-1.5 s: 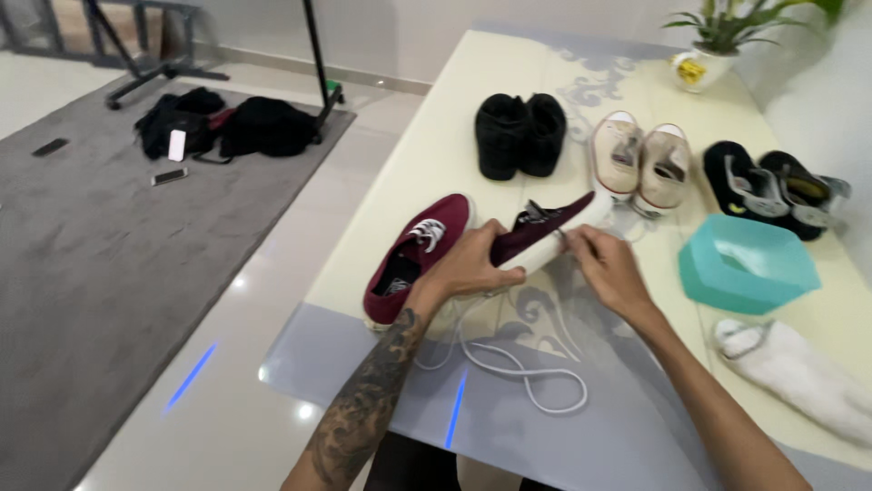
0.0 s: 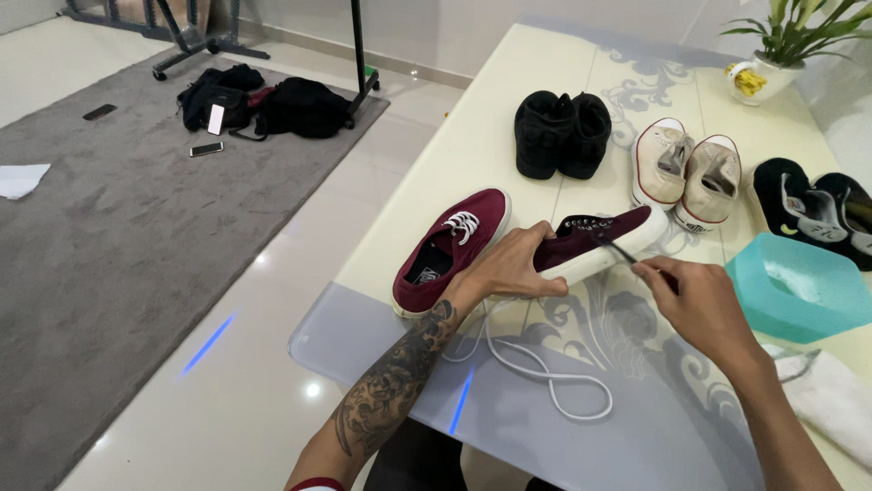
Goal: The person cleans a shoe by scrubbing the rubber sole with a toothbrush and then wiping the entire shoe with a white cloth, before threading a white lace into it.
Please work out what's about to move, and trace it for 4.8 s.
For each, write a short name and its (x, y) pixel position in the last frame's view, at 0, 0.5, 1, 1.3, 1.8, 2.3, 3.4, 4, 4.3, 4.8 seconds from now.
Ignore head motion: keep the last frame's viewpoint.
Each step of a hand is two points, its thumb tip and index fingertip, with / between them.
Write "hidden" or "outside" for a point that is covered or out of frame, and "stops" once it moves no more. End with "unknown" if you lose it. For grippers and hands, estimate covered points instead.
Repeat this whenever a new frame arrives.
unlaced maroon sneaker: (597, 245) (607, 247) (617, 252) (618, 251) (619, 248) (622, 252) (625, 264) (626, 272) stops
black and green toothbrush: (627, 255) (643, 264) (652, 269) (631, 273) (632, 270) (684, 262) (714, 275) (699, 304) (695, 312) (685, 321)
left hand: (562, 288)/(551, 246) (573, 293)/(559, 249) (576, 295)/(567, 255) (580, 296)/(568, 258) (582, 296)/(569, 258) (585, 299)/(576, 259) (581, 307)/(583, 264) (573, 320)/(585, 274) (562, 320)/(581, 281) (560, 318)/(579, 286)
right hand: (643, 271)/(634, 274) (651, 274)/(647, 274) (654, 280)/(649, 283) (635, 279)/(629, 289) (639, 282)/(633, 284) (688, 271)/(680, 278) (715, 286)/(712, 297) (709, 315)/(703, 321) (708, 328)/(700, 333) (695, 336)/(689, 338)

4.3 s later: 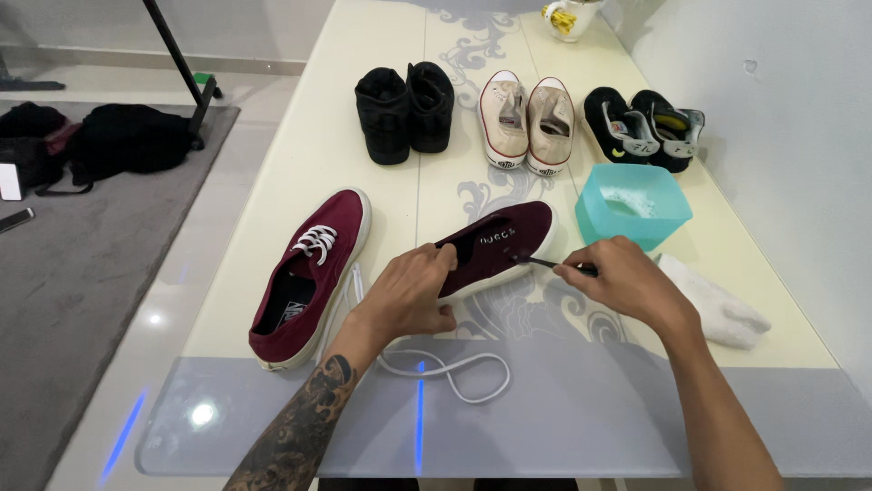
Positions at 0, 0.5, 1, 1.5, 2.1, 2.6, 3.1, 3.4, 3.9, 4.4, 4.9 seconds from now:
black and green toothbrush: (553, 265) (547, 275) (563, 258) (568, 253) (568, 258) (567, 255) (563, 261) (565, 257) (565, 256) (551, 269) (541, 281)
left hand: (441, 313)/(448, 268) (439, 311)/(448, 274) (450, 310)/(449, 276) (455, 304)/(452, 273) (457, 304)/(452, 274) (471, 267)/(455, 266) (482, 254)/(470, 259) stops
right hand: (566, 277)/(563, 281) (558, 288)/(555, 289) (573, 274)/(563, 276) (576, 262)/(568, 269) (574, 270)/(565, 276) (572, 267)/(568, 274) (564, 269)/(559, 277) (568, 268)/(564, 273) (569, 268)/(564, 273) (553, 278)/(547, 286) (544, 287)/(537, 294)

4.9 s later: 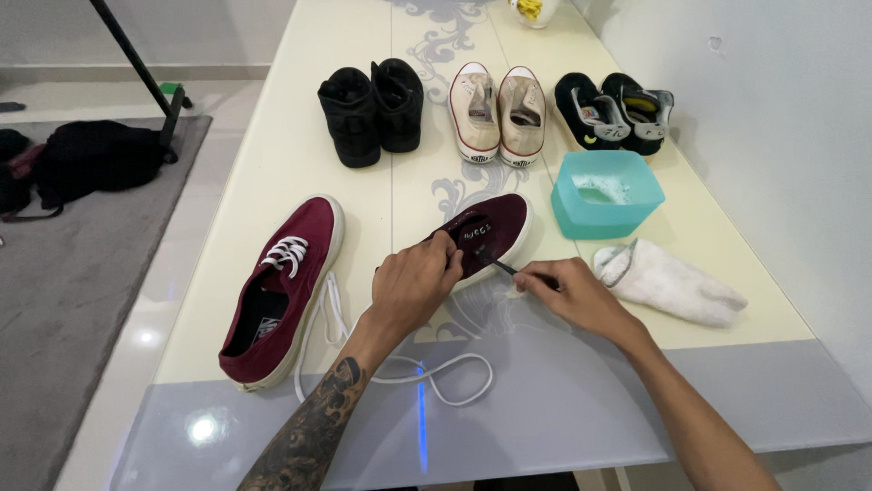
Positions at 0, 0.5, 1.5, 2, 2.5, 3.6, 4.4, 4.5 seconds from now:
unlaced maroon sneaker: (470, 244) (470, 243) (450, 251) (465, 259) (470, 252) (483, 243) (470, 245) (470, 249)
black and green toothbrush: (518, 274) (559, 240) (581, 229) stops
white cloth: (668, 282) (668, 282) (668, 282) (668, 282) (668, 282) (673, 246) (571, 234) (573, 231)
loose white shoelace: (416, 371) (416, 371) (416, 371) (416, 371) (416, 371) (406, 332) (384, 319) (384, 319)
left hand: (455, 252)/(446, 259) (454, 250)/(445, 258) (429, 256)/(419, 234) (444, 258)/(436, 256) (456, 269)/(438, 269) (585, 256)/(574, 247) (523, 244)/(480, 275) (529, 270)/(482, 285)
right hand: (522, 279)/(516, 287) (558, 252)/(560, 260) (461, 263)/(499, 258) (497, 253)/(504, 259) (493, 242)/(497, 239) (670, 272)/(682, 261) (572, 200)/(545, 212) (578, 203)/(550, 214)

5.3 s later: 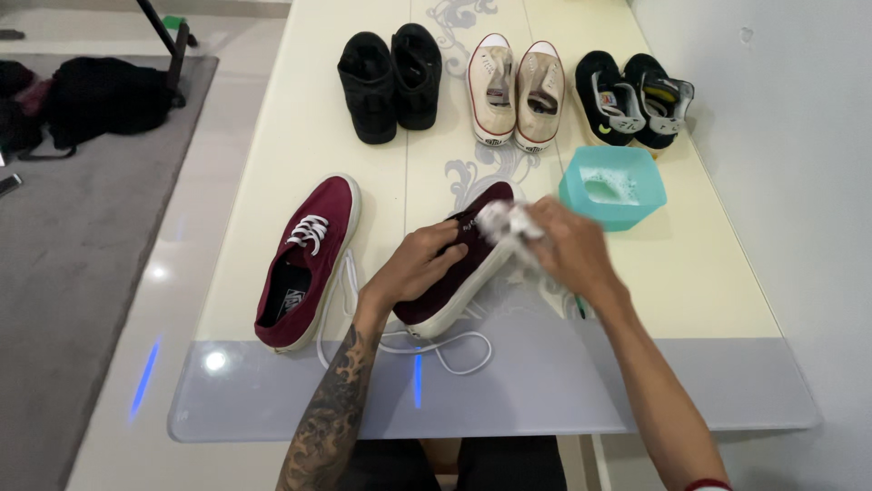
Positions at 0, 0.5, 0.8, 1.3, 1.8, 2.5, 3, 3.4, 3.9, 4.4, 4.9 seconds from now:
unlaced maroon sneaker: (459, 259) (458, 253) (449, 255) (446, 249) (446, 242) stops
white cloth: (510, 225) (533, 197) (498, 231) (489, 253) (501, 225) (506, 260) (470, 283) (464, 279) (465, 263) (477, 237) (494, 219)
left hand: (463, 241)/(469, 254) (456, 234)/(450, 260) (446, 233)/(452, 246) (436, 221)/(443, 245) (435, 211)/(436, 241) (431, 211)/(434, 240) stops
right hand: (523, 240)/(517, 212) (535, 207)/(531, 179) (498, 242)/(498, 213) (474, 262)/(480, 225) (484, 224)/(488, 200) (479, 250)/(476, 225) (459, 291)/(440, 262) (462, 292)/(441, 264) (467, 278)/(462, 244) (475, 251)/(472, 225) (481, 221)/(481, 198)

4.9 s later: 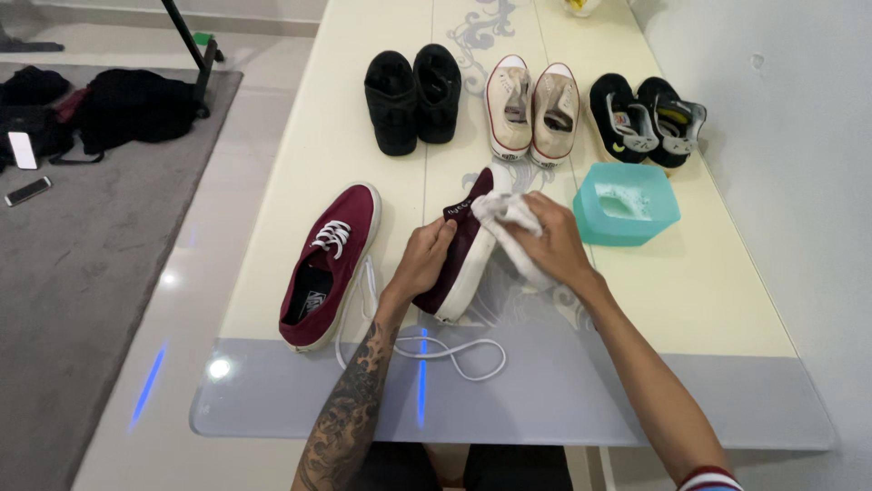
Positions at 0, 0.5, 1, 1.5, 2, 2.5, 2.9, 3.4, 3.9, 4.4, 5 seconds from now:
unlaced maroon sneaker: (462, 245) (463, 244) (464, 245) (492, 239) (491, 238) (482, 236) (477, 238) (479, 239) (481, 240) (494, 255) (485, 263)
white cloth: (511, 229) (505, 227) (507, 227) (575, 226) (565, 253) (529, 259) (553, 238) (586, 219) (542, 251) (619, 240) (588, 268)
left hand: (446, 217)/(452, 244) (446, 217)/(451, 243) (447, 218)/(454, 244) (519, 245)/(507, 253) (499, 219)/(494, 226) (488, 206)/(482, 224) (474, 210)/(472, 234) (474, 213)/(474, 236) (472, 214)/(473, 238) (459, 219)/(461, 257) (440, 228)/(447, 255)
right hand: (498, 230)/(499, 208) (493, 234)/(495, 209) (496, 231)/(498, 207) (564, 194)/(568, 198) (543, 256)/(551, 239) (535, 271)/(524, 247) (554, 245)/(551, 220) (584, 217)/(591, 194) (548, 265)/(542, 234) (601, 225)/(608, 207) (567, 248)/(563, 237)

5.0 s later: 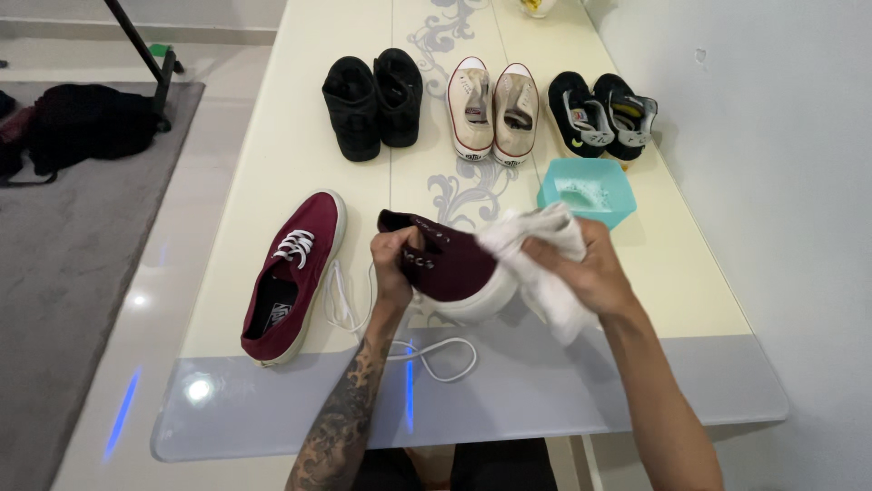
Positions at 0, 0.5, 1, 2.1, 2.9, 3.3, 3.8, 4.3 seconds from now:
unlaced maroon sneaker: (447, 263) (430, 282) (436, 284) (452, 261) (448, 267) (445, 261) (445, 260) (437, 259)
white cloth: (542, 262) (487, 274) (494, 266) (542, 240) (493, 255) (507, 235) (490, 255) (488, 240)
left hand: (399, 231)/(410, 258) (386, 235)/(399, 268) (394, 236)/(408, 271) (481, 246)/(448, 248) (448, 230)/(450, 250) (434, 226)/(442, 248) (431, 224)/(441, 248) (426, 222)/(434, 244)
right hand: (521, 244)/(517, 234) (463, 259)/(462, 252) (475, 252)/(474, 250) (525, 207)/(531, 211) (478, 251)/(481, 242) (493, 227)/(496, 220) (470, 254)/(475, 248) (470, 235)/(476, 228)

